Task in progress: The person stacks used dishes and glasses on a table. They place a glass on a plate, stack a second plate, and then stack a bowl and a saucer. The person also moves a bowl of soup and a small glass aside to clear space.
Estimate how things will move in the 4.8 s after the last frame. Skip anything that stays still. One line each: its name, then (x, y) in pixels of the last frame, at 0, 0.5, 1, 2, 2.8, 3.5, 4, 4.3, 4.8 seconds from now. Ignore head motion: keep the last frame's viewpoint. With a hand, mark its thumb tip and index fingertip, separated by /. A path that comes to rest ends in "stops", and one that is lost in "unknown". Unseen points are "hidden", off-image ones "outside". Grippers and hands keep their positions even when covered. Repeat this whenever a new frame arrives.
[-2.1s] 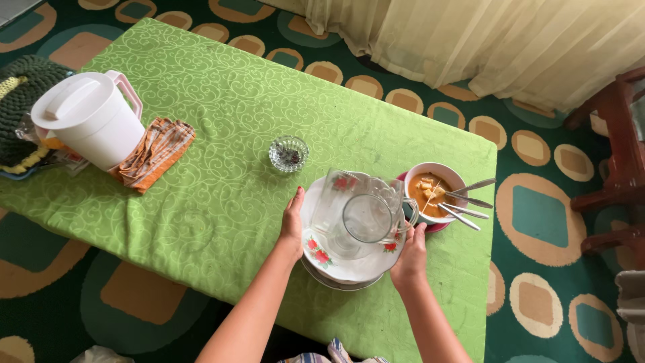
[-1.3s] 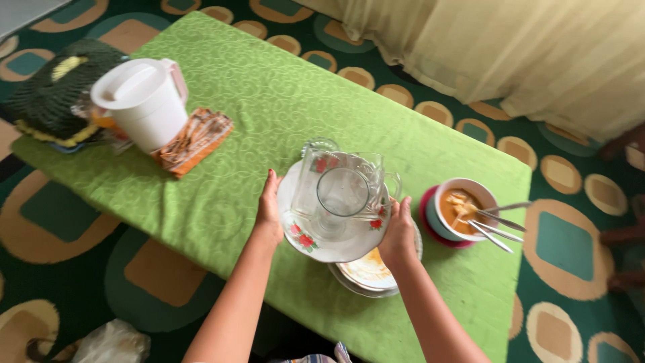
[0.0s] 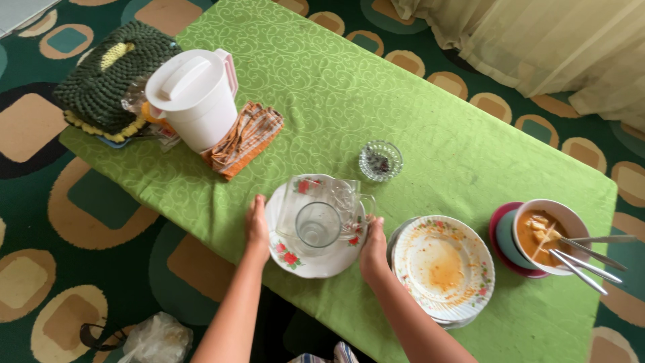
sauce-stained floral plate: (443, 267) (443, 265) (432, 265) (423, 265) (423, 266) (438, 269) (436, 260) (435, 266) (432, 266)
straight clear tumbler: (291, 209) (318, 202) stops
left hand: (257, 195)/(263, 193) (411, 229)/(405, 213) (395, 247)/(379, 236) (400, 211)/(391, 224) (384, 240)/(371, 251) (401, 236)/(392, 253) (397, 227)/(388, 235) (395, 239)/(387, 246) (398, 245)/(380, 248)
right hand: (382, 216)/(360, 208) (492, 255)/(492, 244) (489, 271)/(487, 278) (494, 275)/(471, 278) (483, 275)/(470, 268) (486, 265)/(472, 271) (485, 265)/(473, 263) (484, 266)/(475, 263) (472, 261)/(503, 249)

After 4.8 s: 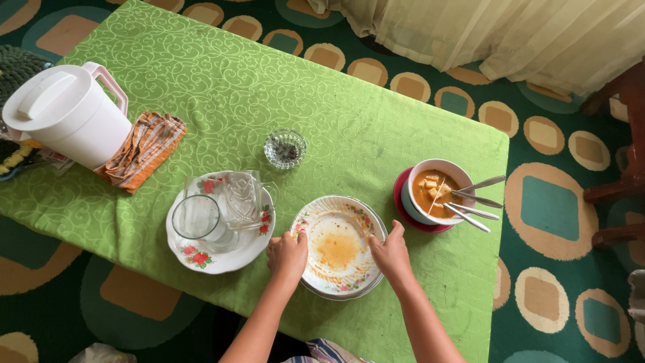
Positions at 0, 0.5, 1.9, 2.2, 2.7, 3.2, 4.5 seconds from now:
tall footed glass: (206, 225) (206, 225) (269, 220) (319, 214) (329, 212) (336, 230) (243, 218)
straight clear tumbler: (195, 192) (195, 192) (195, 192) (195, 192) (195, 192) (195, 192) (197, 218)
left hand: (303, 232)/(292, 238) (242, 246)/(210, 237) (253, 255)/(185, 220) (339, 227)/(301, 185) (337, 210)/(317, 200) (289, 217)/(270, 213) (219, 230)/(177, 211)
right hand: (371, 234)/(398, 218) (271, 231)/(283, 187) (262, 205)/(293, 162) (297, 205)/(340, 150) (337, 245)/(350, 212) (344, 261)/(361, 235) (233, 251)/(244, 222)

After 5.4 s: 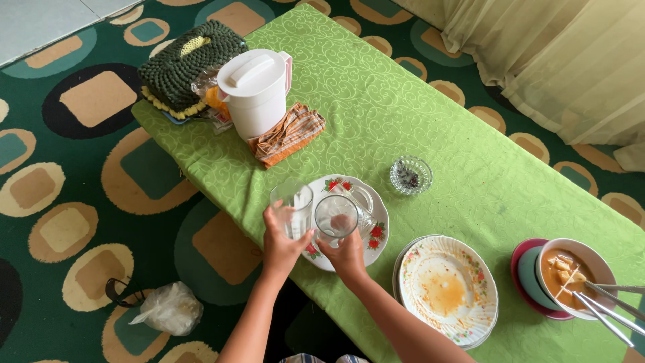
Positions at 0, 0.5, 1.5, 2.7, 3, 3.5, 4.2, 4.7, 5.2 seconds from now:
tall footed glass: (336, 221) (335, 217) (345, 217) (345, 217) (332, 215) (319, 216) (317, 213) (310, 213) (310, 209)
straight clear tumbler: (293, 209) (292, 247) (480, 280) (470, 275) (470, 275) (470, 275) (470, 275) (459, 272) (397, 248)
patterned glass mug: (361, 206) (361, 206) (361, 206) (367, 204) (353, 199) (344, 207) (352, 207) stops
left hand: (313, 231)/(280, 202) (313, 265)/(280, 238) (464, 297)/(464, 253) (362, 238)/(313, 218) (352, 227)/(322, 204) (327, 202)/(306, 204) (321, 198)/(315, 225) (324, 205)/(306, 211) (321, 202)/(306, 205)
right hand: (317, 242)/(335, 221) (319, 235)/(346, 218) (454, 291)/(505, 266) (375, 236)/(383, 190) (346, 235)/(358, 191) (344, 236)/(362, 190) (387, 234)/(404, 190) (447, 287)/(488, 252) (404, 235)/(429, 221)

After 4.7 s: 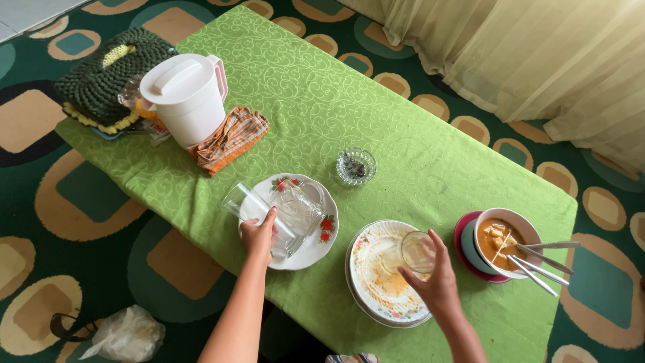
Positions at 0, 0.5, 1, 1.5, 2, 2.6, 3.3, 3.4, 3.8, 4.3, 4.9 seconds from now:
tall footed glass: (262, 219) (261, 215) (263, 213) (263, 212) (261, 211) (260, 208) (253, 206) (253, 207) (255, 212) (255, 220) (256, 222)
straight clear tumbler: (409, 254) (350, 241) (320, 245) (318, 247) (316, 251) (315, 249) (310, 248) (311, 247) (310, 245) (303, 240) (301, 239)
left hand: (275, 209)/(259, 218) (272, 206)/(258, 211) (277, 206)/(267, 226) (275, 205)/(264, 226) (274, 204)/(261, 227) (270, 213)/(258, 234) (271, 212)/(248, 212) (270, 213)/(247, 212) (270, 219)/(251, 219) (267, 226)/(248, 222) (269, 234)/(246, 220)
right hand: (399, 271)/(431, 231) (353, 227)/(378, 210) (326, 240)/(355, 228) (328, 253)/(332, 215) (340, 264)/(328, 225) (339, 264)/(327, 223) (320, 268)/(335, 232) (318, 266)/(337, 232) (319, 265)/(332, 227) (320, 259)/(320, 220) (312, 261)/(322, 208)

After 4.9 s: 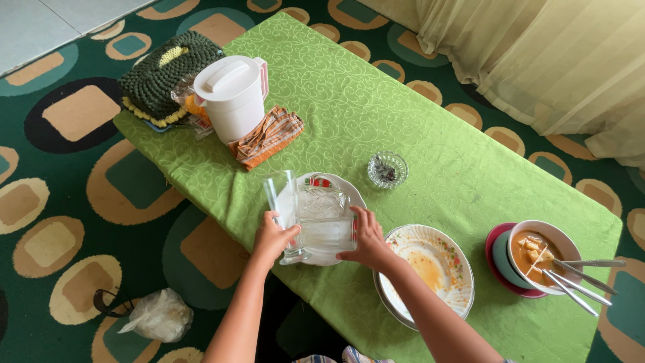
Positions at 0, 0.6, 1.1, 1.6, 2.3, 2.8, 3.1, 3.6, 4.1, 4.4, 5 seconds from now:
white plate with red flowers: (321, 219) (321, 219) (321, 219) (320, 220) (321, 220) (342, 236) (405, 271) (439, 278) (437, 275) (440, 270) (440, 270)
tall footed glass: (286, 216) (411, 174) (422, 196) stops
straight clear tumbler: (329, 235) (328, 233) (328, 233) (328, 233) (325, 233) (351, 255) (419, 294) (452, 300) (445, 295) stops
patterned glass mug: (322, 203) (322, 203) (322, 203) (322, 203) (321, 201) (348, 213) (420, 251) (452, 258) (445, 255) stops
left hand: (298, 227)/(277, 213) (400, 213)/(389, 164) (332, 192)/(322, 170) (285, 196)/(270, 195) (271, 193)/(278, 199) (287, 196)/(303, 201) (354, 223)/(356, 227) (390, 229)/(394, 235) (389, 228)/(389, 237) (392, 225)/(381, 222) (432, 215)/(423, 179)
right hand: (338, 257)/(351, 206) (392, 189)/(420, 157) (407, 204)/(434, 183) (385, 212)/(417, 208) (383, 207)/(362, 214) (417, 231)/(388, 236) (485, 276)/(452, 271) (507, 287)/(482, 283) (497, 284)/(472, 279) (502, 278)/(478, 271) (473, 261)/(464, 247)

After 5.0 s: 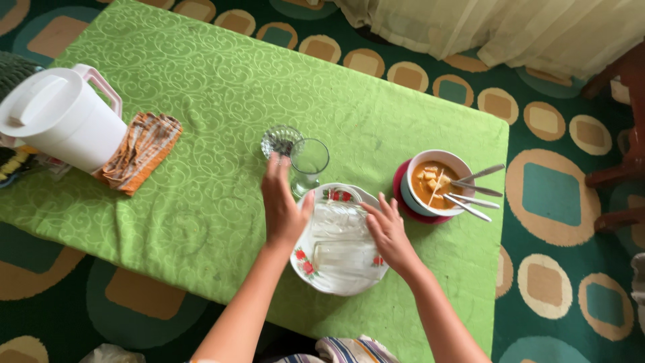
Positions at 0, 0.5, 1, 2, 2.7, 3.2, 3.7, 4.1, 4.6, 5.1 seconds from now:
tall footed glass: (307, 167) (309, 164) (274, 180) (301, 224) (300, 229) (301, 231) (307, 233) (311, 234) (311, 229) (312, 216)
left hand: (312, 190)/(284, 159) (325, 176)/(300, 148) (290, 167)/(266, 149) (310, 192)/(296, 193) (314, 200)/(285, 185) (322, 204)/(287, 185) (326, 206)/(297, 189) (321, 203)/(298, 188) (312, 200)/(296, 186) (323, 227)/(294, 191)
right hand: (369, 219)/(362, 207) (409, 226)/(401, 219) (417, 218)/(409, 209) (381, 219)/(383, 205) (340, 244)/(326, 193) (345, 243)/(335, 195) (357, 246)/(342, 197) (354, 246)/(345, 198) (338, 233)/(346, 188) (342, 243)/(345, 194)

